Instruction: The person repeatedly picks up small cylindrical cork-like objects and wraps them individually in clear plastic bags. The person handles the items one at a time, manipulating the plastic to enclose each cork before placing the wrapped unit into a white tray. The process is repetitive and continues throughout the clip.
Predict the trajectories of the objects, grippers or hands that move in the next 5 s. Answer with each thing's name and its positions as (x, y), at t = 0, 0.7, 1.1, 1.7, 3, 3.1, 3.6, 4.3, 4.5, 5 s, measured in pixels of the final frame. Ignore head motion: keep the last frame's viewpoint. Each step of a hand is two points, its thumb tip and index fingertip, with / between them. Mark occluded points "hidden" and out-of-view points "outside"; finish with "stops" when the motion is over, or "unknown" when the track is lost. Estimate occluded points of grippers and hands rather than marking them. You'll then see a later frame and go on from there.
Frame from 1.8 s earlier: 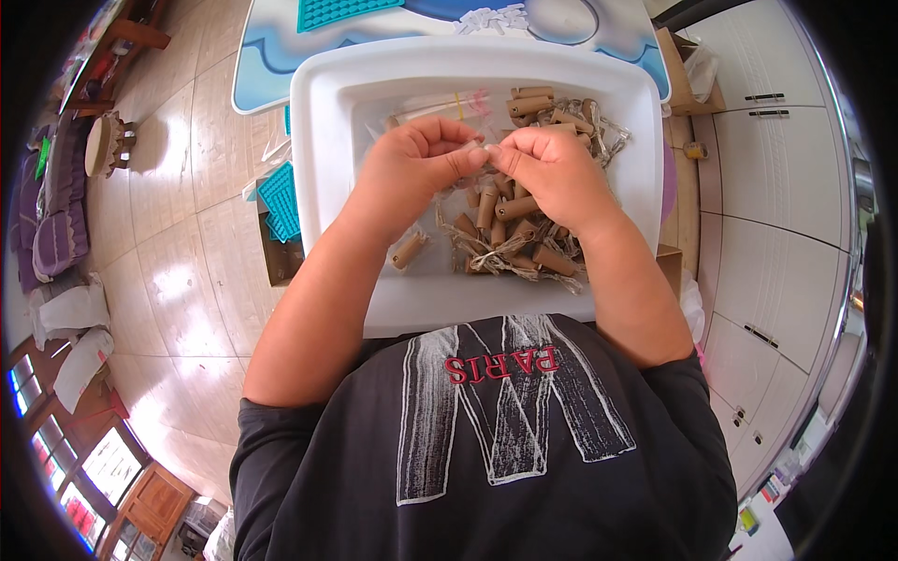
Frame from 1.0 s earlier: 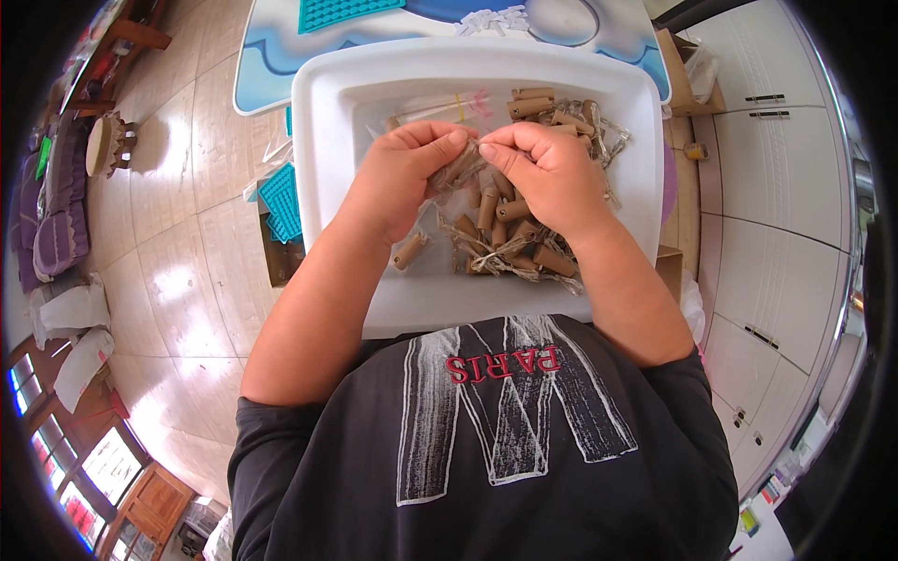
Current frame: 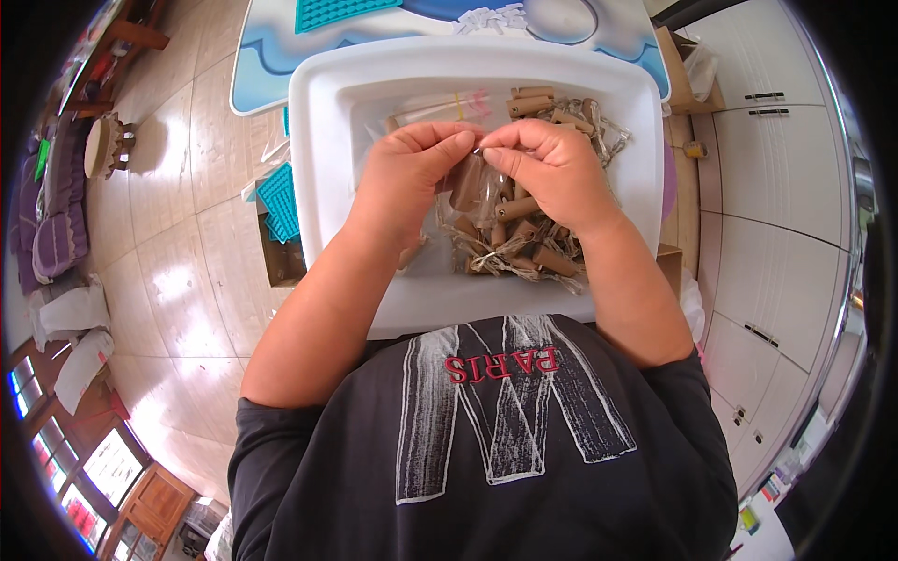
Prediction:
cork cylinder in clear bag: (473, 182) (485, 197) (489, 200) (462, 170) hidden hidden (375, 159) hidden hidden hidden
small twine bundle: hidden hidden hidden hidden hidden hidden hidden (476, 150) (469, 128) (478, 125)
left hand: (466, 132)/(477, 136) (484, 159)/(493, 151) (491, 163)/(503, 156) (444, 128)/(458, 124) (397, 145)/(392, 145) (434, 171)/(420, 166) (429, 201)/(425, 197) (466, 138)/(469, 131) (467, 139)/(468, 114) (471, 147)/(461, 103)
right hand: (491, 152)/(486, 143) (484, 158)/(485, 143) (510, 119)/(513, 124) (500, 143)/(495, 144) (583, 84)/(571, 111) (606, 81)/(601, 126) (596, 88)/(566, 105) (497, 148)/(496, 140) (506, 128)/(507, 127) (511, 121)/(508, 137)

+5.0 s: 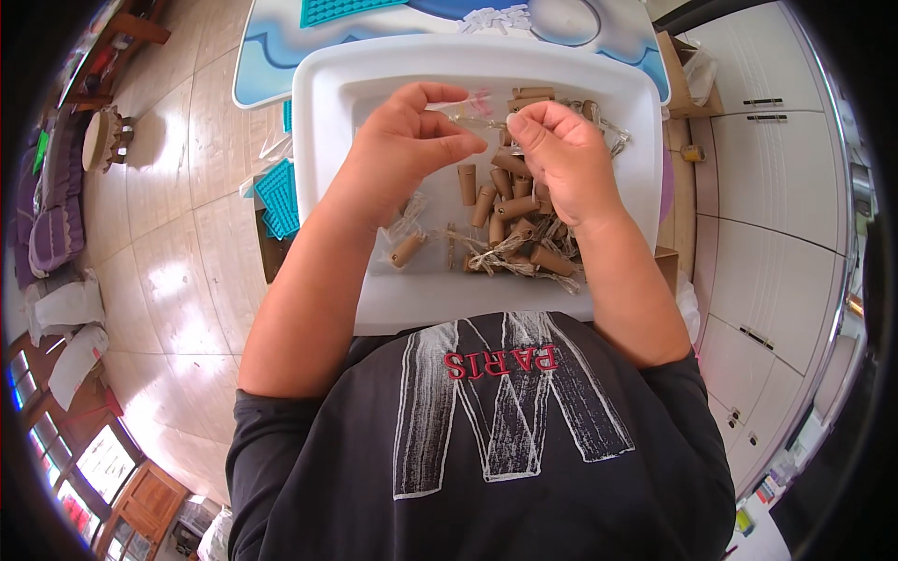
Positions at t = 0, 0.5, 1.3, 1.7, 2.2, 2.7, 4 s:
brown cork cylinder: (445, 188) (441, 186) (476, 121) (485, 130) (497, 123) (539, 80) (572, 76)
small twine bundle: (480, 122) (490, 153) (527, 147) (497, 149) (504, 140) (525, 96) (580, 90)
left hand: (473, 144)/(463, 100) (471, 154)/(457, 96) (458, 119)/(479, 113) (479, 135)/(484, 121) (486, 127)/(492, 115) (395, 71)/(398, 68) (435, 124)/(435, 118)
right hand: (514, 119)/(510, 135) (515, 149)/(526, 146) (539, 115)/(539, 123) (502, 141)/(511, 133) (514, 126)/(515, 118) (563, 89)/(557, 89) (590, 89)/(561, 95)

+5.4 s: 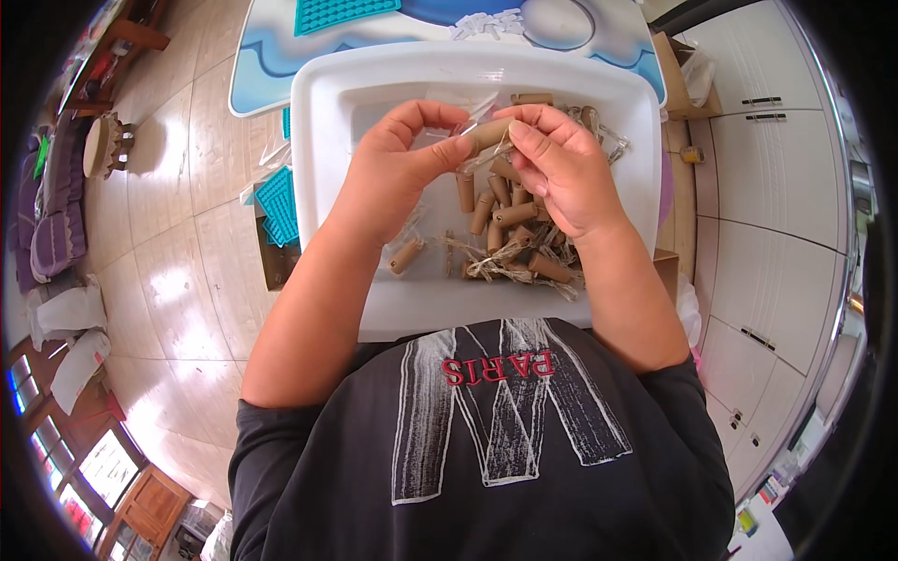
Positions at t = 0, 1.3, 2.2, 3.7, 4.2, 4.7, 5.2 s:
brown cork cylinder: (487, 136) (501, 143) (531, 108) (460, 178) (454, 183) (455, 165) (475, 176)
small twine bundle: (487, 156) hidden hidden (477, 186) (476, 181) (475, 176) (490, 185)
small clear plastic bag: (471, 115) (487, 120) (459, 144) (468, 178) (471, 160) (468, 156) (482, 169)
left hand: (465, 142)/(464, 120) (475, 144)/(480, 127) (450, 148)/(447, 154) (465, 151)/(477, 151) (472, 153)/(466, 128) (454, 128)/(457, 129) (458, 137)/(476, 135)
right hand: (518, 121)/(504, 122) (516, 150)/(514, 129) (548, 127)/(554, 101) (514, 141)/(503, 140) (503, 134)/(501, 140) (494, 144)/(496, 151) (498, 151)/(499, 152)

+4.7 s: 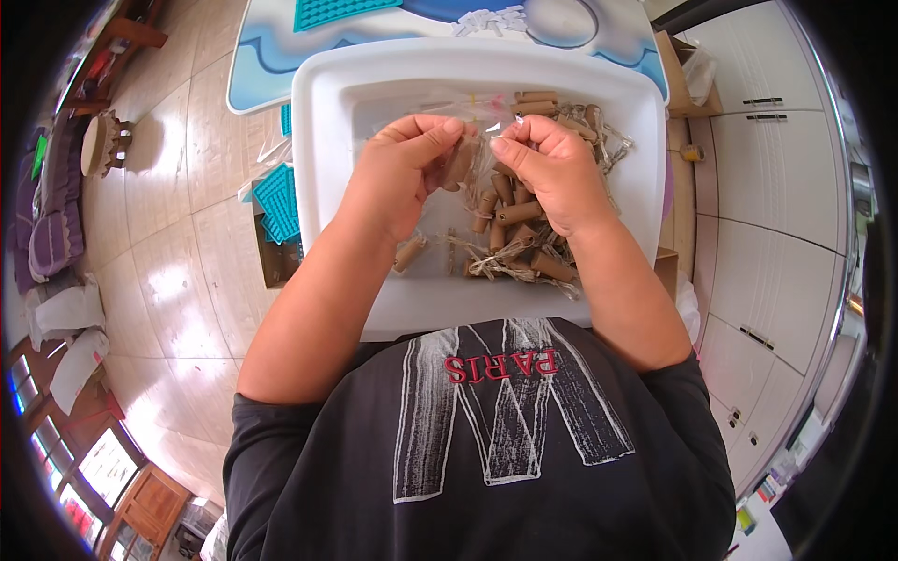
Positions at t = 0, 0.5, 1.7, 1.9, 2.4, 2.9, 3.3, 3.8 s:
brown cork cylinder: (457, 163) (477, 174) (468, 182) (472, 156) (518, 162) (482, 153) (475, 150) (470, 155)
small twine bundle: (477, 174) (493, 184) hidden hidden hidden (499, 167) (495, 165) (490, 163)
small clear plastic bag: (470, 154) (484, 167) (474, 168) (479, 155) (516, 147) (492, 136) (492, 130) (486, 141)
left hand: (456, 126)/(459, 127) (460, 134)/(478, 133) (468, 157)/(475, 123) (445, 150)/(461, 112) (496, 164)/(506, 137) (471, 124)/(488, 121) (482, 144)/(485, 139) (448, 118)/(465, 113)
right hand: (497, 142)/(499, 149) (501, 150)/(502, 150) (494, 163)/(499, 162) (507, 155)/(513, 151) (537, 129)/(533, 136) (507, 142)/(505, 143) stops

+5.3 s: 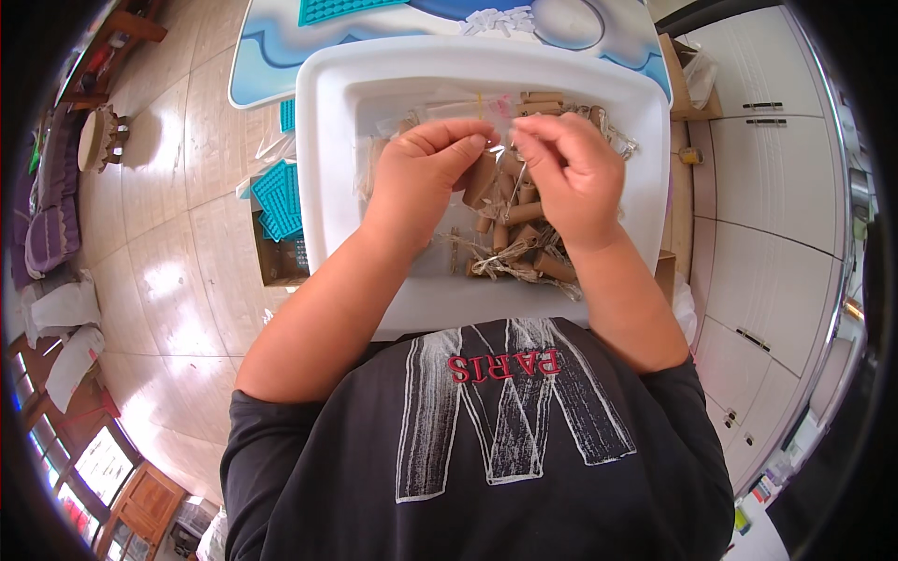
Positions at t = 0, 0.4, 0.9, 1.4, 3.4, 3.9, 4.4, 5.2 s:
brown cork cylinder: hidden hidden hidden hidden (484, 160) (496, 161) (490, 147) (510, 162)
small twine bundle: hidden hidden hidden hidden (546, 157) (546, 157) (546, 157) (498, 145)
left hand: (477, 138)/(489, 131) (496, 157)/(502, 150) (462, 124)/(467, 124) (453, 127)/(469, 131) (476, 178)/(484, 156) (487, 169)/(489, 149) (480, 155)/(484, 135) (496, 160)/(494, 136)
right hand: (517, 136)/(525, 126) (532, 120)/(530, 124) (531, 126)/(525, 128) (520, 133)/(516, 135) (609, 233)/(613, 228) (653, 218)/(663, 212) (598, 167)/(581, 153) (536, 160)/(526, 140)

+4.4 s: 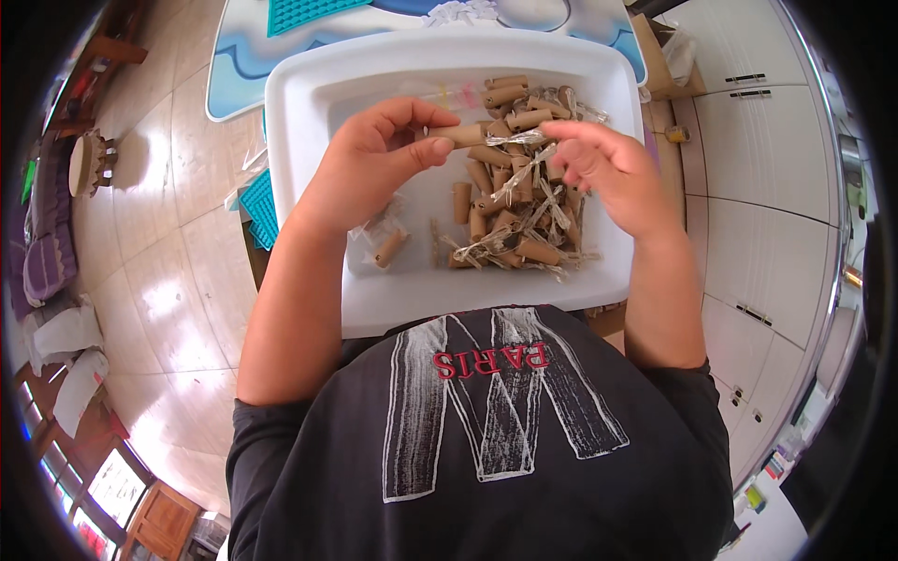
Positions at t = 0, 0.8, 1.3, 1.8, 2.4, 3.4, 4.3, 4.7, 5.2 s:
brown cork cylinder: (457, 136) (478, 149) (463, 126) (516, 76) (506, 88) (494, 149) (480, 159) stops
small twine bundle: (515, 137) (464, 132) (455, 111) (510, 58) (507, 69) (491, 133) (472, 151) (466, 141) (463, 147)
small clear plastic bag: hidden hidden hidden hidden (399, 99) (395, 153) (435, 159) (433, 150) (440, 154)
left hand: (447, 144)/(451, 124) (463, 147)/(461, 124) (439, 123)/(433, 104) (399, 116)/(380, 115) (379, 91)/(379, 91) (404, 125)/(393, 133) (453, 185)/(447, 159) (451, 186)/(449, 167) (458, 188)/(456, 168)
right hand: (569, 144)/(552, 134) (503, 143)/(492, 125) (493, 122)/(489, 107) (549, 86)/(542, 70) (535, 95)/(530, 78) (517, 149)/(503, 128) (509, 154)/(488, 137) (498, 152)/(487, 131) (490, 156)/(477, 134)

